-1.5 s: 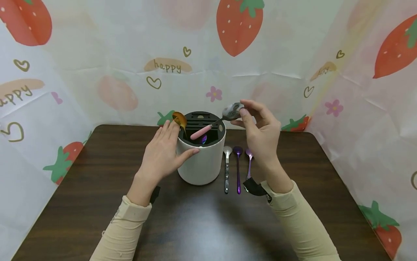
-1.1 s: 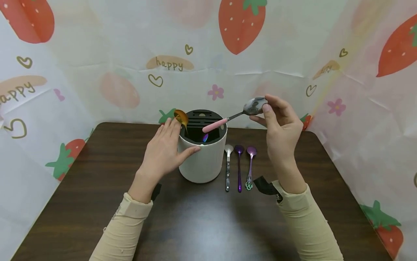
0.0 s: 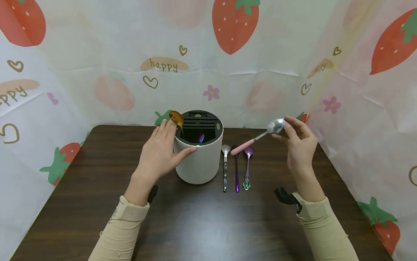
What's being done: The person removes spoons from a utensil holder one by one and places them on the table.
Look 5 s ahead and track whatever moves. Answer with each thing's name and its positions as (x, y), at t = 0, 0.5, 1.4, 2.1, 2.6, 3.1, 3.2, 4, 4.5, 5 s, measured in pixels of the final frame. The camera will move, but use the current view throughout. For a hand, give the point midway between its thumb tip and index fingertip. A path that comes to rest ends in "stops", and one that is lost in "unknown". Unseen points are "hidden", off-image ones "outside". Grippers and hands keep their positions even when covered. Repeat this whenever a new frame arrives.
pink-handled silver spoon: (257, 138) (261, 154) (264, 164) (260, 166) (259, 168) stops
right hand: (276, 121) (272, 130) (263, 139) (256, 144) (255, 146) (257, 147) (258, 146) (247, 125) (224, 128) (208, 134)

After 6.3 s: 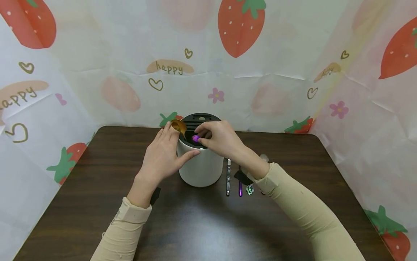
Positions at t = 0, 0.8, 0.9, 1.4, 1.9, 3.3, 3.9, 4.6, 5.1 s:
long iridescent purple-blue spoon: (196, 139) (194, 138) (195, 137) (202, 134) (211, 130) (264, 115) (286, 139) (289, 164) (287, 170)
right hand: (195, 138) (195, 135) (196, 134) (202, 127) (216, 117) (289, 100) (297, 119) (287, 135) (281, 140)

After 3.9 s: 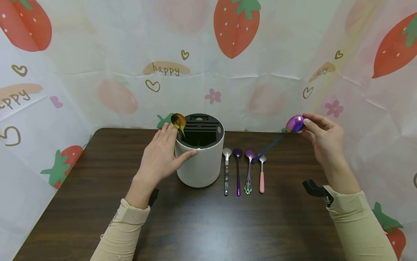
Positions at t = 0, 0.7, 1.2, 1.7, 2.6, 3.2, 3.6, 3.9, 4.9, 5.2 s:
long iridescent purple-blue spoon: (281, 137) (287, 161) (285, 166) (281, 168) (277, 173) (277, 174) (277, 180) stops
right hand: (293, 118) (284, 134) (278, 139) (274, 143) (268, 150) (271, 150) (271, 138) (259, 123) (209, 112) (193, 114)

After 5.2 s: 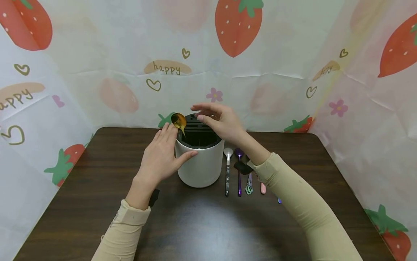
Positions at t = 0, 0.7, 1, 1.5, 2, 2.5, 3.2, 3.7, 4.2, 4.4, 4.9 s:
long gold spoon: (181, 127) (182, 127) (183, 128) (194, 126) (196, 129) (197, 124) (208, 122) (224, 114) (258, 117) (269, 125) (290, 149)
right hand: (194, 114) (178, 116) (179, 117) (190, 117) (191, 119) (194, 123) (211, 103) (241, 87) (280, 87) (289, 96) (298, 117)

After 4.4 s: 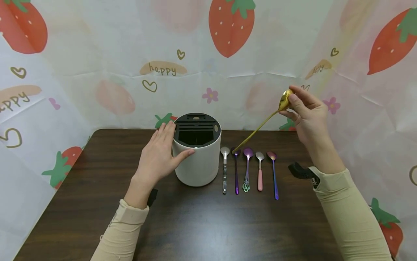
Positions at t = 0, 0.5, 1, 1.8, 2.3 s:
long gold spoon: (263, 123) (285, 146) (294, 165) (288, 175) (286, 176)
right hand: (281, 94) (290, 115) (286, 133) (277, 147) (274, 149)

